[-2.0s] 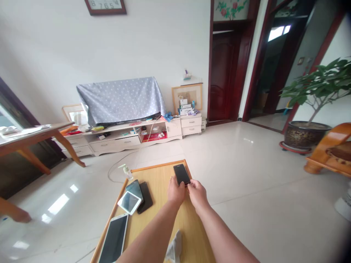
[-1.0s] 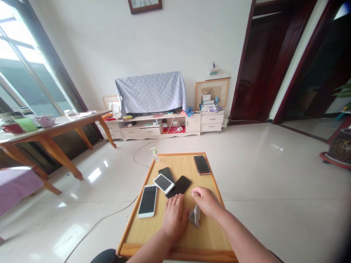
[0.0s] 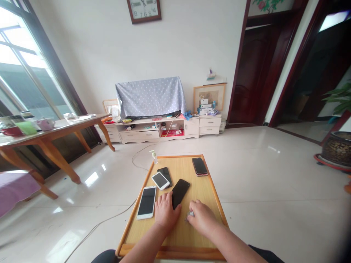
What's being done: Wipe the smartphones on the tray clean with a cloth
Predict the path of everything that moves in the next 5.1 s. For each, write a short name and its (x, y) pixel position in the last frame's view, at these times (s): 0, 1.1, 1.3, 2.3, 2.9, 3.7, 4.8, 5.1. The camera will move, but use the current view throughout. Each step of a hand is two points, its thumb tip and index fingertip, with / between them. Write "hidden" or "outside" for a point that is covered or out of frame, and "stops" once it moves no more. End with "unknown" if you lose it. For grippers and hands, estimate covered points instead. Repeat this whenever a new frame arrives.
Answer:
smartphone with blue-purple back: (179, 193) (171, 211) (171, 210) (170, 209) (172, 210) (174, 210) (174, 215) (175, 217)
small grey-white cloth: (191, 213) (182, 199) (172, 211) (174, 201) (189, 196) (185, 195) (191, 192) (191, 196)
left hand: (178, 206)/(172, 194) (165, 229)/(158, 207) (163, 227)/(157, 206) (165, 226)/(158, 205) (168, 228)/(161, 208) (169, 228)/(167, 215) (161, 217)/(164, 215) (162, 216)/(164, 213)
right hand: (190, 215)/(193, 214) (175, 213)/(173, 205) (168, 220)/(165, 212) (170, 211)/(166, 202) (183, 214)/(180, 204) (186, 215)/(177, 203) (191, 199)/(186, 194) (190, 200)/(186, 197)

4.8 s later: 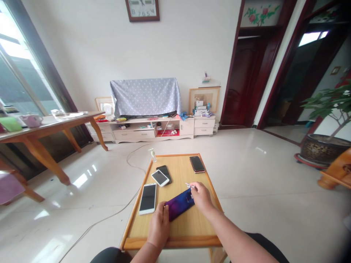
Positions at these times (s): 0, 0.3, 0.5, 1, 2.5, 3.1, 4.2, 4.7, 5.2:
smartphone with blue-purple back: (179, 205) (181, 206) (180, 207) (182, 208) (182, 204) (182, 204) (180, 202) (182, 201) (182, 198)
small grey-white cloth: (190, 187) (191, 190) (188, 199) (191, 195) (179, 202) (193, 196) (186, 195) (186, 212) (177, 210)
left hand: (168, 207)/(169, 205) (168, 206)/(169, 204) (169, 206)/(170, 206) (173, 211)/(171, 205) (176, 217)/(174, 206) (177, 219)/(175, 207) (171, 218)/(174, 207) (183, 222)/(177, 208) (176, 216)/(176, 205)
right hand: (194, 190)/(189, 186) (193, 191)/(190, 188) (191, 198)/(188, 198) (194, 192)/(192, 191) (183, 207)/(178, 198) (193, 206)/(191, 196) (187, 209)/(185, 194) (190, 209)/(188, 212) (184, 207)/(181, 210)

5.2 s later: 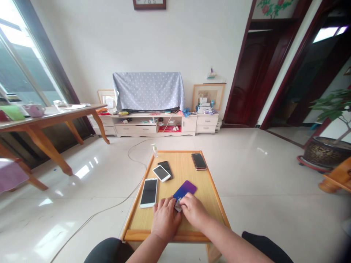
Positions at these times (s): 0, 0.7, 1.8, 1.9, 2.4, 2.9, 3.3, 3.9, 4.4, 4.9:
smartphone with blue-purple back: (184, 194) (181, 196) (183, 192) (179, 196) (181, 196) (180, 195) (181, 196) (177, 199) stops
small grey-white cloth: (179, 205) (188, 189) (175, 188) (181, 185) (186, 193) (183, 192) (175, 202) (181, 189) (181, 190) (180, 187)
left hand: (178, 212)/(177, 201) (177, 212)/(177, 202) (177, 209)/(177, 200) (177, 210)/(176, 201) (177, 210)/(176, 200) (177, 210)/(176, 201) (177, 211)/(176, 203) (176, 215)/(175, 205) (173, 215)/(169, 203) (173, 212)/(166, 193)
right hand: (185, 203)/(182, 206) (189, 192)/(186, 190) (178, 195)/(174, 192) (182, 191)/(178, 190) (190, 196)/(186, 196) (187, 195)/(185, 198) (182, 199)/(180, 203) (185, 193)/(180, 196) (181, 194)/(178, 194) (178, 196)/(175, 190)

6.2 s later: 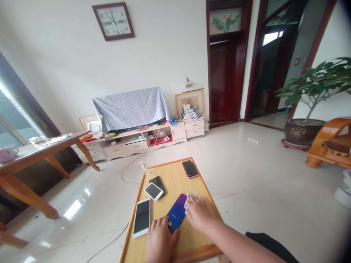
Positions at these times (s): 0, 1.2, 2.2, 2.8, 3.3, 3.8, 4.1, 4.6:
smartphone with blue-purple back: (177, 213) (173, 204) (190, 169) stops
small white smartphone: (154, 191) (154, 191) (154, 191) (154, 191) (154, 191) (154, 191) (154, 192) (166, 208)
left hand: (175, 230)/(169, 220) (165, 203)/(165, 207) (193, 174)/(191, 175) (193, 170)/(192, 171) (191, 171)/(191, 170) (171, 184)/(166, 179) (169, 196)/(163, 189) (168, 224)/(171, 216)
right hand: (187, 211)/(185, 203) (186, 194)/(184, 196) (197, 168)/(197, 170) (197, 168)/(198, 169) (198, 168)/(198, 169) (187, 174)/(188, 178) (184, 181)/(184, 185) (187, 194)/(190, 193)

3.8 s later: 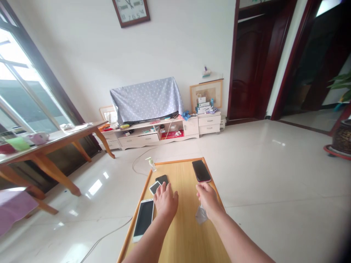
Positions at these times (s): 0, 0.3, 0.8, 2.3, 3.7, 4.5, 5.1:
small white smartphone: (155, 188) (159, 192) (170, 215) (171, 235) (170, 238) (172, 240) (170, 243)
small grey-white cloth: (202, 215) (202, 215) (201, 213) (172, 234) (181, 219) (181, 214) (169, 236)
left hand: (177, 192)/(172, 185) (173, 207)/(168, 196) (169, 248)/(174, 237) outside/(133, 254) outside outside outside
right hand: (198, 185)/(198, 189) (193, 193)/(193, 197) (196, 209)/(200, 209) outside outside outside/(161, 246) outside

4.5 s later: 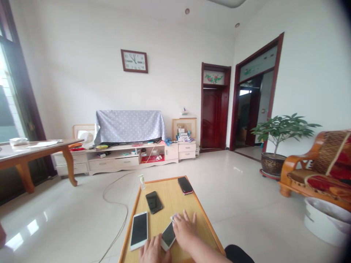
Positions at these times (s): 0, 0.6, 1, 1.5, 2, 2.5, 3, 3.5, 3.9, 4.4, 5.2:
small white smartphone: (169, 235) (168, 232) (164, 234) (167, 235) (165, 232) (166, 233) (165, 232) (166, 234) (168, 233) (172, 231) (178, 223)
small grey-white cloth: (173, 218) (161, 241) (172, 231) (171, 233) (168, 228) (161, 240) (160, 235) (161, 240) (161, 237) (182, 228) (186, 209)
left hand: (164, 252)/(161, 235) (161, 248)/(164, 249) (155, 241)/(158, 241) (159, 243)/(158, 240) (161, 250)/(156, 233) (159, 251)/(154, 233) (161, 252)/(154, 233) (160, 252)/(155, 234) (160, 251)/(156, 234) (170, 248)/(166, 239) (176, 237)/(173, 229)
right hand: (175, 222)/(171, 218) (169, 250)/(162, 236) (176, 238)/(171, 233) (174, 234)/(171, 236) (167, 236)/(164, 233) (162, 243)/(159, 236) (161, 233)/(158, 230) (163, 251)/(161, 242) (159, 248)/(157, 239) (175, 241)/(176, 229) (186, 221)/(183, 212)

